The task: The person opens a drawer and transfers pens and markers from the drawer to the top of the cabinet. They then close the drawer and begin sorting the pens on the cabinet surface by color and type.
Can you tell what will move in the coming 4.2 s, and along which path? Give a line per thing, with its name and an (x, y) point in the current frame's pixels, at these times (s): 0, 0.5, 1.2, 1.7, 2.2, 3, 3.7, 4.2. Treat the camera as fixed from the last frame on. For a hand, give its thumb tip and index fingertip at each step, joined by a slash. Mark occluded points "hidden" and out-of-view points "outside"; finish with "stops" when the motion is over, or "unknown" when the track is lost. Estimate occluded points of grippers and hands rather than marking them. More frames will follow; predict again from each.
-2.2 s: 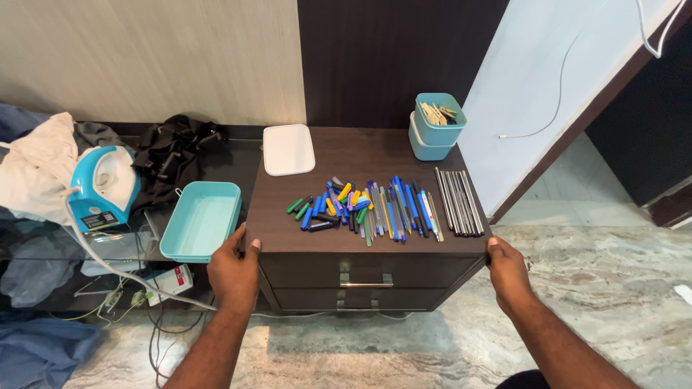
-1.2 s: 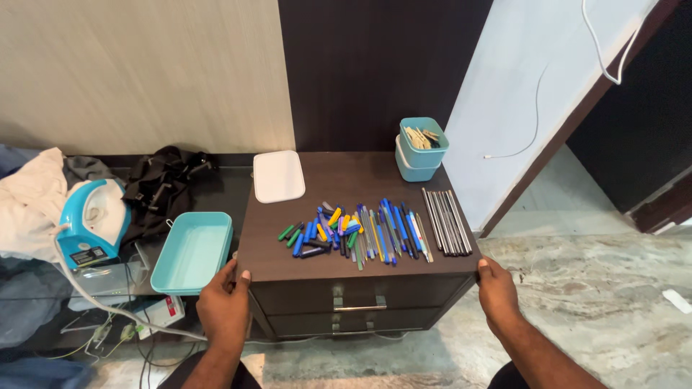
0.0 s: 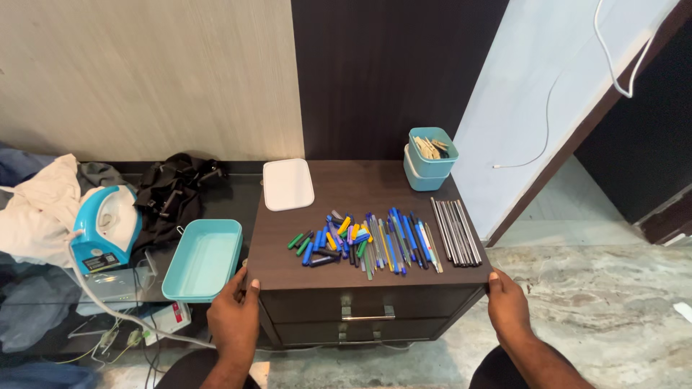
pile of assorted pens and caps: (369, 240) (369, 240) (369, 240) (369, 240) (369, 240) (368, 234) (364, 203) (361, 192)
left hand: (256, 282)/(243, 270) (256, 281)/(242, 264) (254, 285)/(241, 266) (254, 283)/(241, 266) (284, 268)/(267, 240) (374, 270)/(350, 213) (367, 230)/(345, 182) (365, 218)/(344, 174)
right hand: (494, 274)/(486, 268) (492, 274)/(486, 269) (487, 270)/(477, 270) (489, 273)/(480, 269) (473, 258)/(480, 232) (376, 267)/(381, 228) (368, 227)/(372, 196) (365, 211)/(369, 181)

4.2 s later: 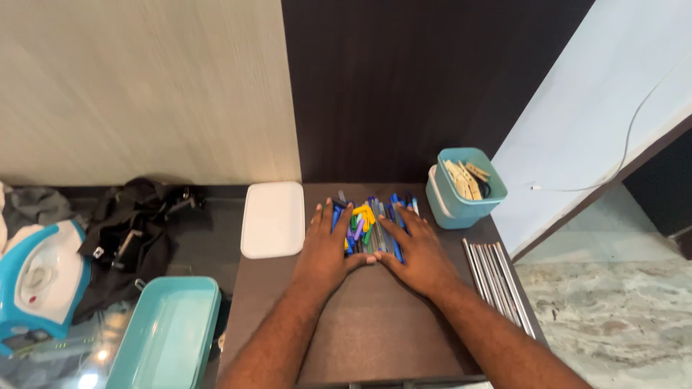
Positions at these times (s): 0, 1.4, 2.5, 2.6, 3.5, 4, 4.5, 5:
clear pen with yellow barrel: hidden (436, 226) (436, 226) (436, 226) (441, 248) (443, 252) (441, 257) (441, 261)
left hand: (376, 263)/(348, 204) (363, 260)/(341, 219) (337, 284)/(310, 247) (337, 284)/(312, 247) (343, 281)/(335, 244) (331, 258)/(332, 229) (330, 257)/(334, 238) (324, 260)/(332, 236)
right hand: (376, 253)/(380, 213) (382, 277)/(393, 235) (435, 264)/(443, 241) (437, 266)/(444, 246) (440, 279)/(441, 262) (442, 281)/(440, 266) (442, 279)/(449, 252) (445, 267)/(446, 253)

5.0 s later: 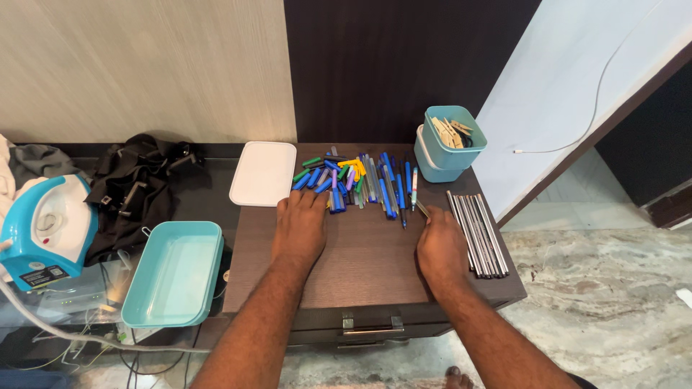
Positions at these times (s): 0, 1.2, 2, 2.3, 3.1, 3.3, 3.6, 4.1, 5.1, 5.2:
clear pen with yellow barrel: (426, 214) (376, 218) (368, 208) (374, 221) (364, 246) (364, 249) (361, 254) (361, 255) (436, 250) (432, 248)
yellow pen cap: hidden (325, 213) (329, 202) (320, 216) (335, 239) (335, 238) (337, 242) (340, 245) (431, 232) (427, 230)
left hand: (319, 214)/(326, 193) (322, 219)/(320, 210) (331, 207)/(326, 198) (327, 219)/(321, 210) (332, 238)/(336, 234) (331, 237)/(337, 233) (333, 239)/(337, 235) (344, 245)/(342, 239) (314, 271)/(315, 246) (314, 270)/(315, 247)
right hand: (430, 221)/(431, 209) (390, 224)/(390, 221) (384, 211)/(384, 206) (387, 229)/(386, 221) (380, 252)/(377, 243) (376, 258)/(374, 246) (372, 265)/(373, 253) (371, 264)/(372, 256) (426, 269)/(433, 247) (422, 269)/(429, 247)

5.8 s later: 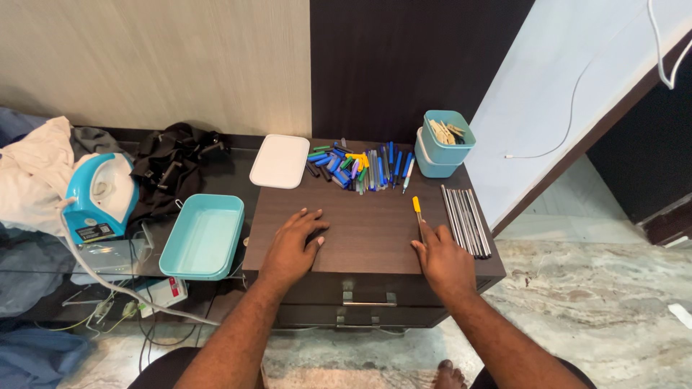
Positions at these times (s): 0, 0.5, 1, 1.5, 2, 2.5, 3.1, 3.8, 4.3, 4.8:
clear pen with green tint: hidden hidden hidden hidden hidden hidden hidden (372, 160) (380, 183) (328, 212)
green pen cap: hidden hidden hidden (364, 177) (364, 177) (364, 177) (364, 177) (363, 176) (373, 191) (341, 231)
left hand: (322, 241)/(325, 226) (321, 241)/(325, 226) (322, 239)/(323, 224) (319, 227)/(322, 217) (319, 227)/(323, 221) (319, 227)/(323, 222) (318, 227)/(322, 221) (317, 225)/(322, 220) (321, 226)/(321, 215) (335, 237)/(329, 223)
right hand: (412, 243)/(422, 224) (413, 243)/(422, 224) (415, 241)/(427, 219) (387, 213)/(388, 199) (368, 195)/(369, 181) (382, 196)/(375, 185) (367, 178)/(374, 166) (370, 181)/(370, 171) (373, 199)/(375, 187) (339, 238)/(337, 224)

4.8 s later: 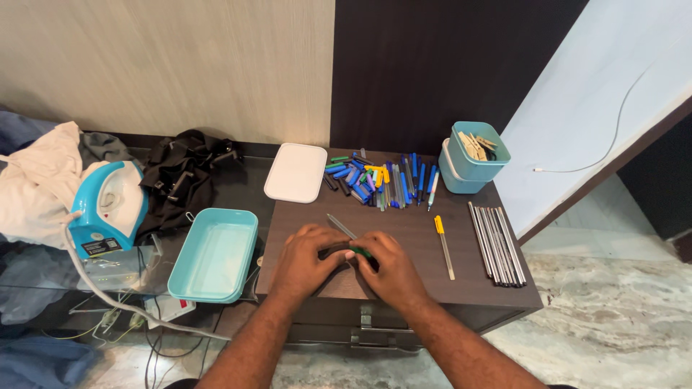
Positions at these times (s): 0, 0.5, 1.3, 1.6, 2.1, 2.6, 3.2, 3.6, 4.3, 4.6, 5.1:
clear pen with green tint: (345, 229) (354, 231) (372, 229) (366, 236) (361, 245) (360, 256) (449, 239) (448, 243) (456, 255) stops
green pen cap: (359, 251) (344, 236) (328, 230) (329, 238) (329, 244) (348, 241) (445, 220) stops
left hand: (353, 257)/(346, 241) (342, 236)/(336, 232) (339, 232)/(340, 227) (345, 239)/(344, 231) (344, 246)/(345, 239) (341, 238)/(338, 217) (343, 236)/(338, 224) (344, 237)/(339, 226) (345, 237)/(339, 229) stops
right hand: (356, 257)/(355, 242) (363, 247)/(364, 235) (398, 228)/(392, 224) (388, 233)/(382, 229) (376, 245)/(371, 241) (371, 266)/(372, 262) (443, 246)/(457, 248) (436, 252)/(452, 247) (668, 375)/(587, 380) outside/(620, 353) outside/(670, 361)

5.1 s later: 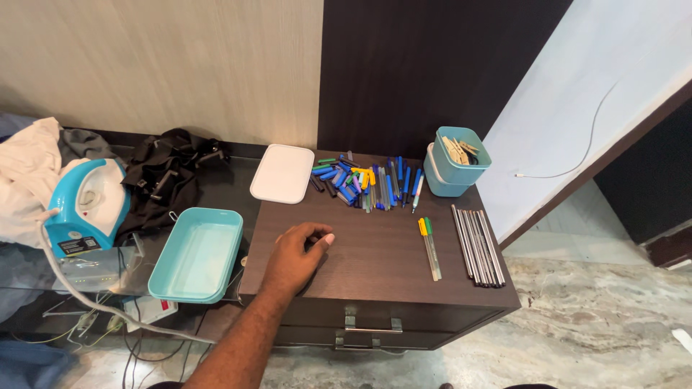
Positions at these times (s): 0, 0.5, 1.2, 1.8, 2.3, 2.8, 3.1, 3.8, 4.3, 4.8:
blue pen: (395, 184) (395, 184) (395, 184) (395, 184) (393, 180) (396, 190) (407, 197) (380, 217) (379, 218) (361, 209)
right hand: outside/(627, 347) (630, 323)/(590, 332) (401, 222)/(404, 229) (385, 214)/(384, 190) (388, 212)/(389, 193) (402, 201)/(403, 186) (418, 208)/(415, 195) (390, 229)/(388, 219) (388, 230)/(387, 219) (369, 218)/(374, 212)

